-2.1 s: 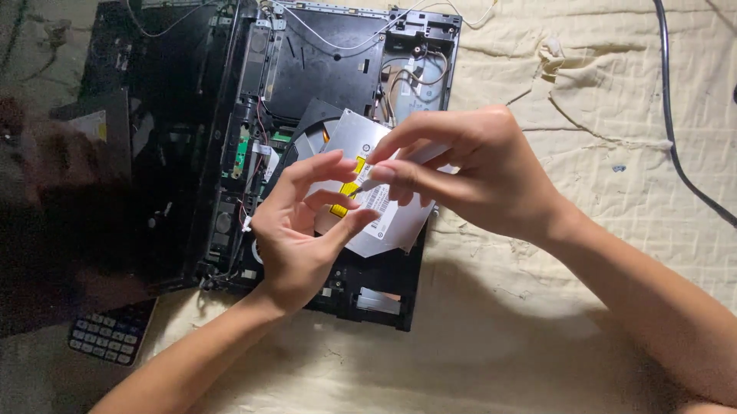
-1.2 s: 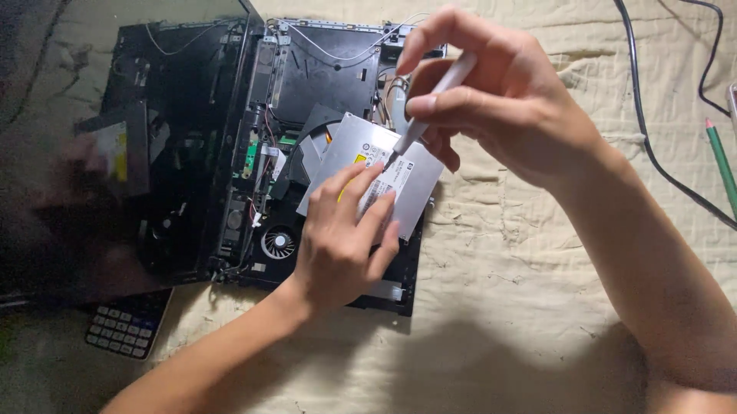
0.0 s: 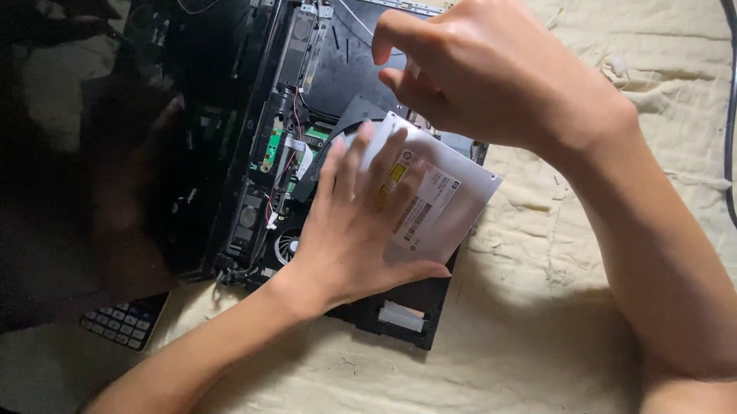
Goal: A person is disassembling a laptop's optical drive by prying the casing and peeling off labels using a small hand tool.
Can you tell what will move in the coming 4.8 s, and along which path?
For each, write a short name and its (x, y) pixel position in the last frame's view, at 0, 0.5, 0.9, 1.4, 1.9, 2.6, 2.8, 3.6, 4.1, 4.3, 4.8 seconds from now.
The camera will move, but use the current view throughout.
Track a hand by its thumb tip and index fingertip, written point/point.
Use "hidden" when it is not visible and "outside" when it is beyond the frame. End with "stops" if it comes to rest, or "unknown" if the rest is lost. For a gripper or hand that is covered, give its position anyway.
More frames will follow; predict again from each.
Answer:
white precision screwdriver: (405, 80) (401, 80) (392, 82) (392, 83) (393, 83) (397, 82) (397, 82) (413, 67) (430, 159) (434, 162) (439, 147)
left hand: (447, 276)/(423, 157) (448, 274)/(423, 155) (448, 272)/(422, 157) (448, 272)/(422, 157) (448, 270)/(422, 157) (449, 271)/(420, 157) (449, 270)/(420, 158) (447, 268)/(418, 158) (392, 186)/(384, 179) (393, 185)/(388, 182) (394, 191)/(375, 175)
right hand: (392, 73)/(390, 63) (388, 80)/(396, 75) (388, 88)/(397, 78) (389, 86)/(401, 81) (385, 88)/(404, 80) (379, 92)/(405, 81) (371, 104)/(409, 84) (401, 82)/(422, 81) (399, 172)/(402, 167) (403, 167)/(410, 167) (427, 132)/(419, 148)

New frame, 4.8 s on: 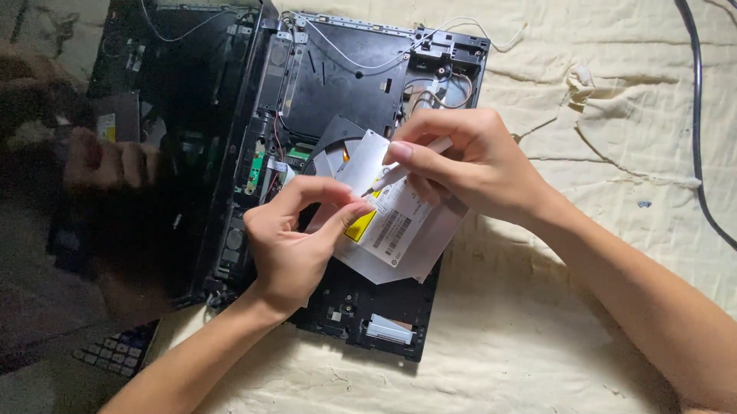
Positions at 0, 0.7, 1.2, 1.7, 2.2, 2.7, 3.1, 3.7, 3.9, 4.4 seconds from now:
white precision screwdriver: (409, 166) (405, 164) (403, 165) (402, 165) (403, 165) (399, 167) (391, 170) (393, 171) (402, 154) (375, 89)
left hand: (371, 207)/(352, 194) (351, 194)/(347, 179) (357, 199)/(350, 184) (358, 200)/(351, 189) (353, 198)/(351, 195) (351, 198)/(345, 188) (346, 196)/(340, 186) (357, 202)/(343, 181) (370, 208)/(332, 161) (425, 258)/(396, 178)
right hand: (395, 152)/(391, 166) (395, 145)/(390, 163) (394, 143)/(388, 163) (391, 147)/(389, 163) (391, 147)/(386, 164) (390, 151)/(380, 170) (388, 169)/(371, 171) (391, 165)/(375, 175) (393, 151)/(387, 160) (339, 134)/(363, 112)

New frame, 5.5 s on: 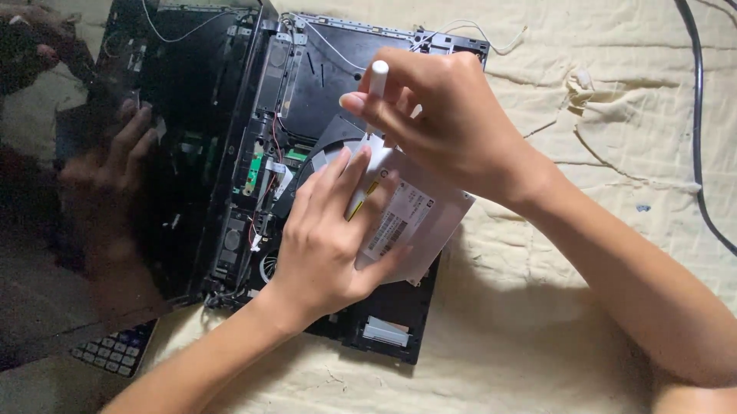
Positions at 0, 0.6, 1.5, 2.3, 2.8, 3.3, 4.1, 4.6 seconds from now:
right hand: (347, 102)/(384, 112) (348, 103)/(380, 107) (350, 108)/(387, 113) (357, 92)/(377, 94) (325, 108)/(369, 101) (349, 98)/(381, 102) (333, 112)/(364, 97) (352, 116)/(344, 103)

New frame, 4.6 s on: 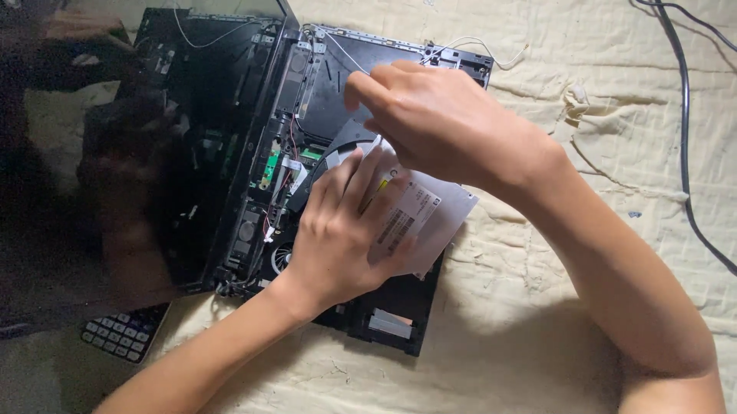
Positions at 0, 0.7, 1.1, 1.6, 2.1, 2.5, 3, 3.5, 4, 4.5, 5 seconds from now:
right hand: (369, 119)/(362, 107) (354, 131)/(369, 103) (370, 115)/(367, 106) (381, 116)/(369, 105) (391, 114)/(376, 109) (382, 108)/(383, 110) (376, 114)/(399, 120) (368, 103)/(398, 115) (367, 94)/(397, 111) (390, 95)/(389, 110) (395, 111)/(375, 113)

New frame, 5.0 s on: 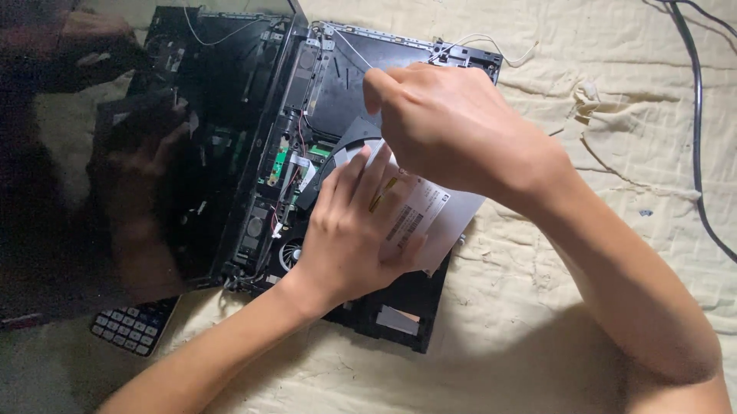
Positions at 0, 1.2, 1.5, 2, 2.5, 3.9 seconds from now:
right hand: (402, 109)/(382, 110) (405, 98)/(396, 104) (400, 113)/(395, 117) (406, 109)/(402, 107) (386, 99)/(366, 95) (388, 111)/(399, 108)

